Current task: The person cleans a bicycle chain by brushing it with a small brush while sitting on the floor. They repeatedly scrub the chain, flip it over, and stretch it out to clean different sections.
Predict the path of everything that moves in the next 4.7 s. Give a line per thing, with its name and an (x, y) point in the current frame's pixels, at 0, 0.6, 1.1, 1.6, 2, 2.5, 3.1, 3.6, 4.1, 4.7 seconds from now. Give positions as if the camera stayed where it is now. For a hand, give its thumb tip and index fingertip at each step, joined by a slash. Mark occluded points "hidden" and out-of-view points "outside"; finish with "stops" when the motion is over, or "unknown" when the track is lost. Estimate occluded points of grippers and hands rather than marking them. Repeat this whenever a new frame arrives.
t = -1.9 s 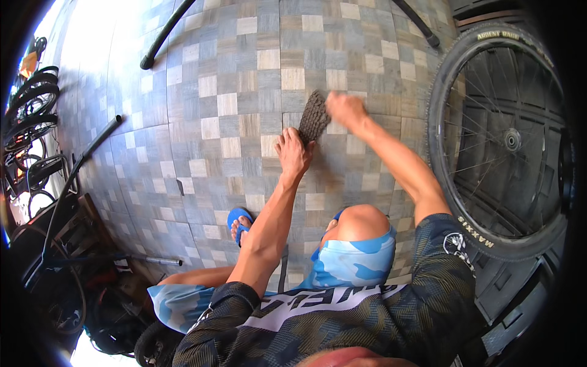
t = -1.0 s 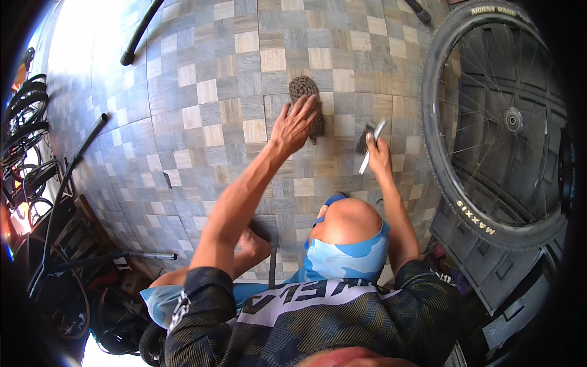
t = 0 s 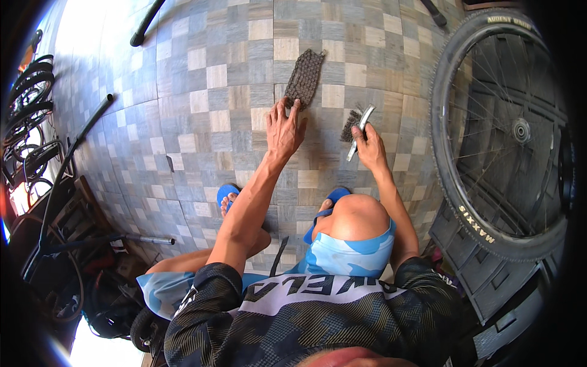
dark folded bicycle chain: (304, 80) (302, 80) (304, 85) (305, 85) (307, 87) (305, 87) (312, 86) (301, 92) (316, 82) (307, 85)
small white-handled wire brush: (358, 130) (300, 88) (322, 66) (299, 76) (312, 66) (302, 77) (329, 74) (312, 72) (342, 57) (319, 61)
left hand: (304, 121)/(298, 98) (304, 117)/(296, 103) (301, 115)/(296, 105) (302, 117)/(297, 107) (305, 116)/(300, 106) (301, 118)/(296, 108) (306, 115)/(302, 105) (293, 108)/(285, 95) (310, 108)/(295, 90) (304, 112)/(291, 95)
right hand: (353, 127)/(359, 134) (299, 93)/(308, 92) (317, 59)/(320, 59) (294, 76)/(303, 78) (308, 67)/(316, 67) (298, 79)/(308, 82) (324, 78)/(327, 77) (310, 74)/(317, 72) (337, 64)/(346, 64) (315, 60)/(323, 64)

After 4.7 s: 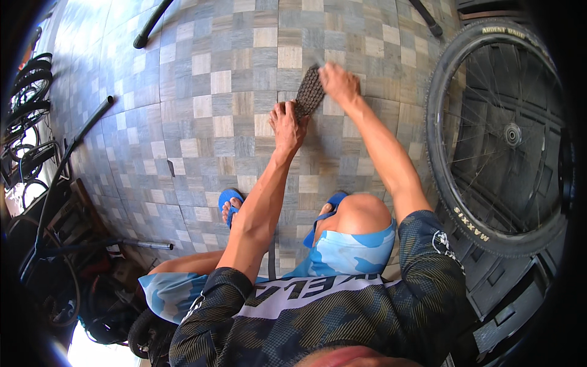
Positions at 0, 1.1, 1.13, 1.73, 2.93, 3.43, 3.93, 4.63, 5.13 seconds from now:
dark folded bicycle chain: (310, 93) (309, 95) (310, 94) (311, 94) (315, 106) stops
small white-handled wire brush: (322, 70) (302, 101) (304, 93) (326, 71) (311, 75) (325, 104) (324, 89) (322, 90) (361, 112)
right hand: (319, 68)/(326, 73) (309, 82)/(317, 86) (312, 78)/(319, 82) (322, 70)/(326, 73) (314, 85)/(322, 89) (321, 103)/(329, 106) (320, 99)/(327, 101) (320, 97)/(328, 100) (355, 118)/(364, 125)

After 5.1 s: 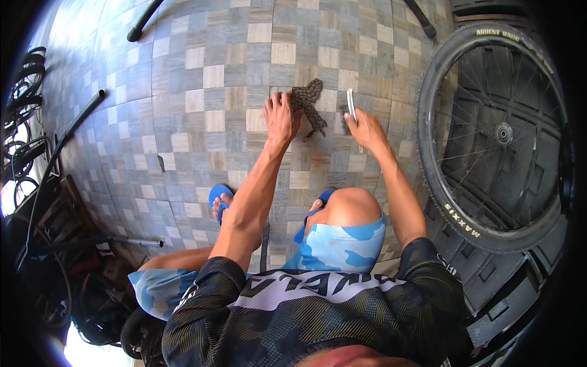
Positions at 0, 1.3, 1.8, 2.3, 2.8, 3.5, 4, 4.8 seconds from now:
dark folded bicycle chain: (307, 101) (300, 90) (305, 91) stops
small white-handled wire brush: (351, 109) (302, 84) (333, 47) (303, 90) (333, 57) (315, 50) (338, 94) (334, 88)
left hand: (301, 114)/(288, 89) (298, 114)/(285, 96) (300, 115)/(285, 99) (299, 117)/(284, 102) (300, 117)/(284, 101) (298, 120)/(281, 99) (302, 138)/(297, 114) (305, 132)/(300, 111)
right hand: (345, 115)/(354, 122) (307, 83)/(313, 85) (322, 55)/(328, 62) (309, 80)/(316, 84) (323, 68)/(330, 74) (314, 54)/(322, 59) (332, 96)/(339, 103) (329, 91)/(338, 98)

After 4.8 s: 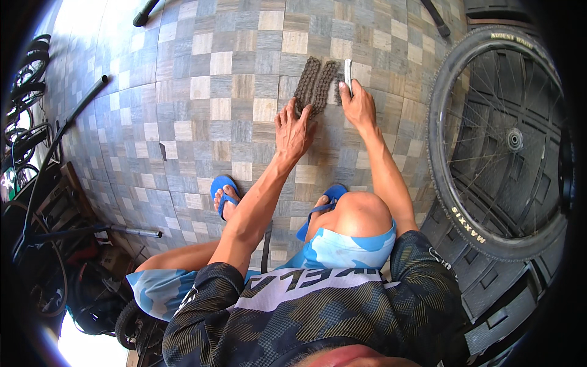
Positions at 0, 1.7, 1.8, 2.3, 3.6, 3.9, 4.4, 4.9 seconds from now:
small white-handled wire brush: (347, 81) (313, 77) (314, 67) (300, 80) (312, 74) (314, 74) (341, 68) (329, 82)
right hand: (341, 84)/(349, 92) (309, 71)/(317, 74) (312, 67)/(321, 69) (305, 73)/(313, 76) (314, 69)/(321, 72) (312, 75)/(318, 76) (330, 67)/(339, 74) (329, 81)/(338, 86)

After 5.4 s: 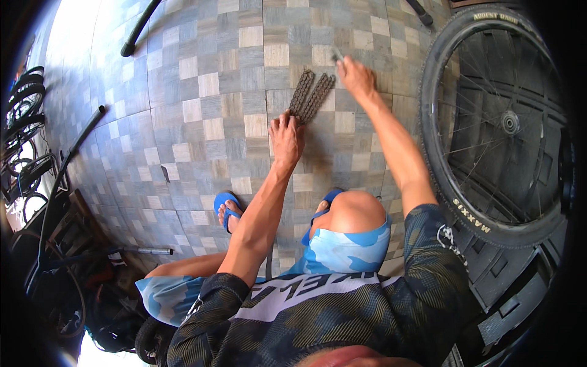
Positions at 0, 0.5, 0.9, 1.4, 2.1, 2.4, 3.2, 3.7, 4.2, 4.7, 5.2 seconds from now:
dark folded bicycle chain: (310, 96) (302, 99) (305, 98) (306, 96) (303, 101) (304, 101) (309, 99) (305, 103) (291, 117) (288, 114) (286, 93)
small white-handled wire brush: (341, 61) (301, 102) (307, 95) (305, 61) (291, 90) (292, 92) (317, 52) (307, 86) (376, 101) (377, 123) (374, 122)
left hand: (300, 128)/(295, 119) (296, 131)/(292, 121) (298, 130)/(294, 120) (298, 131)/(295, 121) (296, 133)/(292, 122) (298, 132)/(295, 123) (300, 131)/(298, 122) (299, 132)/(296, 123) (278, 143)/(271, 130) (303, 121)/(288, 95) (296, 97)/(276, 79)
right hand: (326, 70)/(332, 74) (304, 93)/(313, 96) (305, 93)/(315, 96) (300, 69)/(308, 71) (289, 80)/(293, 73) (290, 83)/(298, 83) (308, 63)/(316, 68) (305, 85)/(311, 86) (369, 99)/(372, 108) (380, 114)/(374, 120) (376, 115)/(371, 121)

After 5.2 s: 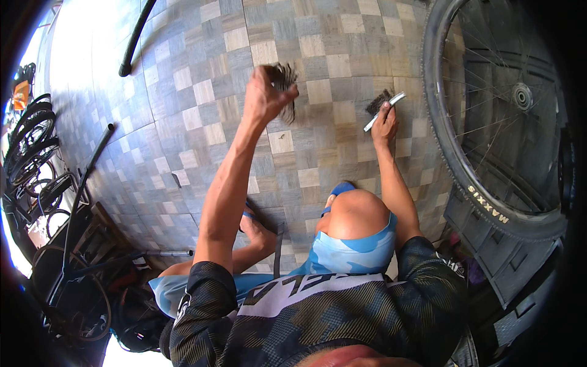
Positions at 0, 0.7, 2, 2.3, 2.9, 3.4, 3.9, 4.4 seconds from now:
dark folded bicycle chain: (283, 88) (263, 94) (271, 101) (274, 100) (277, 97) (274, 101) (273, 104) (277, 97)
small white-handled wire brush: (382, 109) (382, 109) (354, 99) (262, 104) (279, 55) (268, 96) (271, 78) (277, 58)
left hand: (293, 91)/(272, 75) (261, 115)/(236, 97) (274, 136)/(246, 118) (279, 128)/(254, 117) stops
right hand: (383, 102)/(380, 108) (385, 102)/(380, 109) (349, 97)/(350, 103) (265, 109)/(276, 105) (278, 61)/(287, 64) (266, 95)/(276, 94) (270, 80)/(280, 85) (273, 69)/(283, 73)

